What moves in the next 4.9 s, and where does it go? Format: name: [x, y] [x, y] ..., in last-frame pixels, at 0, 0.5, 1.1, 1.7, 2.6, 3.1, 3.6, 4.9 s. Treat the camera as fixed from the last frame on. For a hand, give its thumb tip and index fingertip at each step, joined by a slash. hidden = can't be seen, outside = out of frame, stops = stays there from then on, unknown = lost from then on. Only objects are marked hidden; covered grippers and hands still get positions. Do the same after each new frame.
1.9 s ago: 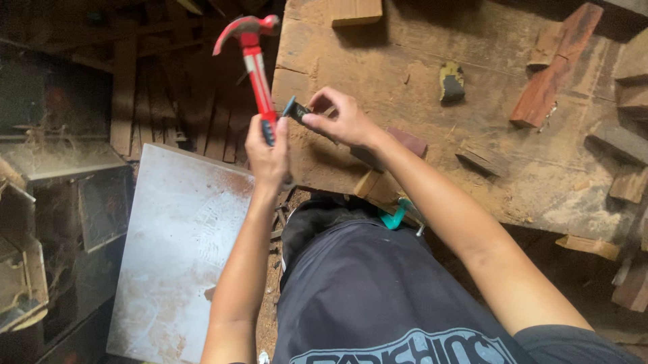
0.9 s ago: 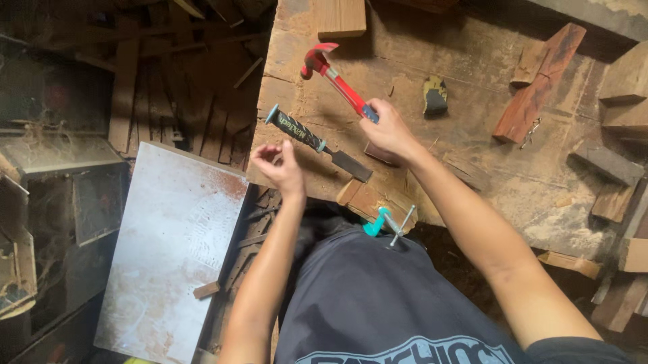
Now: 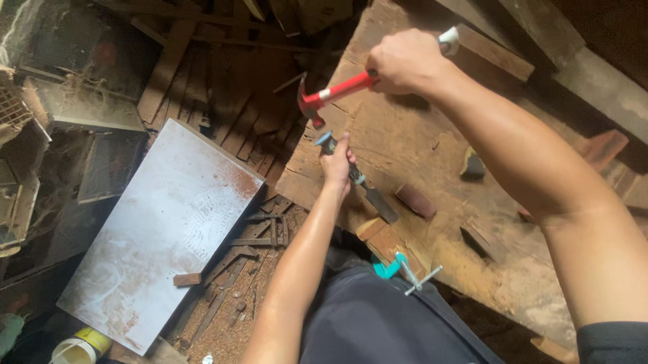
red claw hammer: [359, 82] [356, 79] [363, 80] [362, 69] [366, 80] [370, 96] [382, 98] [405, 136]
left hand: [347, 134]/[345, 144] [350, 132]/[347, 139] [350, 131]/[347, 140] [350, 133]/[347, 138] [353, 132]/[348, 141] [349, 127]/[346, 136] [340, 127]/[338, 133] [333, 124]/[328, 131]
right hand: [378, 85]/[379, 76] [364, 79]/[369, 74] [373, 77]/[375, 71] [380, 76]/[378, 69] [385, 88]/[386, 81] [381, 114]/[382, 104] [390, 114]/[392, 105] [415, 155]/[422, 153]

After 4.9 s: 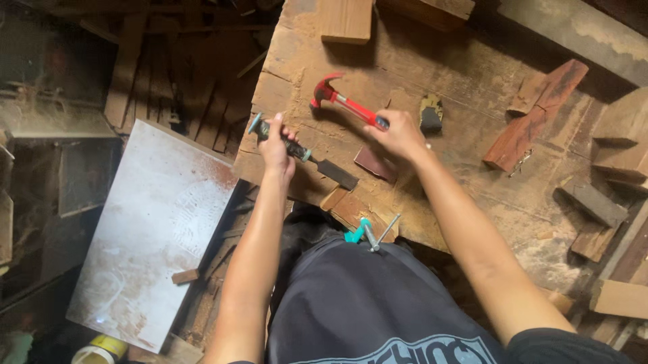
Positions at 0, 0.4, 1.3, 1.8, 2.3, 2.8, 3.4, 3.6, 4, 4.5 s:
chisel with black and blue handle: [301, 153] [284, 154] [285, 164] [283, 154] [313, 132] [322, 140] [334, 134] [343, 137] [350, 136] [348, 134]
left hand: [277, 115]/[274, 124] [246, 123]/[256, 137] [245, 137]/[250, 146] [240, 128]/[247, 137] [306, 90]/[301, 97] [316, 140]/[322, 124] [319, 106]/[313, 113] [329, 106]/[323, 112] [337, 104]/[331, 112] [337, 101]/[329, 110]
right hand: [367, 129]/[374, 125] [376, 150]/[376, 143] [359, 173]/[364, 161] [359, 169]/[361, 162] [359, 186]/[361, 179] [369, 178]/[372, 175] [392, 177]/[398, 164] [375, 189]/[395, 162] [365, 196]/[376, 158] [391, 171]/[389, 167]

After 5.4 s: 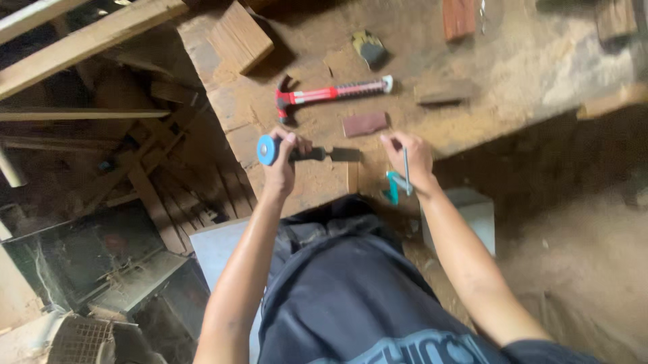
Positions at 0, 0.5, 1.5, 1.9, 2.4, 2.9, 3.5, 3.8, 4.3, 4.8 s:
red claw hammer: [331, 93] [331, 93] [331, 93] [331, 93] [331, 93] [331, 93] [331, 93] [331, 93] [331, 93] [308, 142]
chisel with black and blue handle: [314, 154] [323, 150] [316, 159] [318, 151] [329, 159] [354, 157] [338, 145] [308, 164] [307, 194] [317, 178]
left hand: [296, 139]/[294, 146] [296, 136]/[296, 143] [327, 163]/[323, 162] [324, 160]/[321, 158] [336, 165]/[333, 164] [356, 168]/[354, 165] [339, 160]/[339, 153] [302, 186]/[313, 174] [307, 207]/[314, 199] [316, 194]/[322, 186]
right hand: [384, 139]/[390, 140] [377, 149]/[387, 140] [409, 119]/[405, 113] [374, 130]/[383, 134] [373, 131]/[380, 134] [388, 131]/[388, 131] [379, 126]/[381, 126] [356, 127]/[358, 130] [312, 144]/[310, 123] [315, 142]/[313, 135]

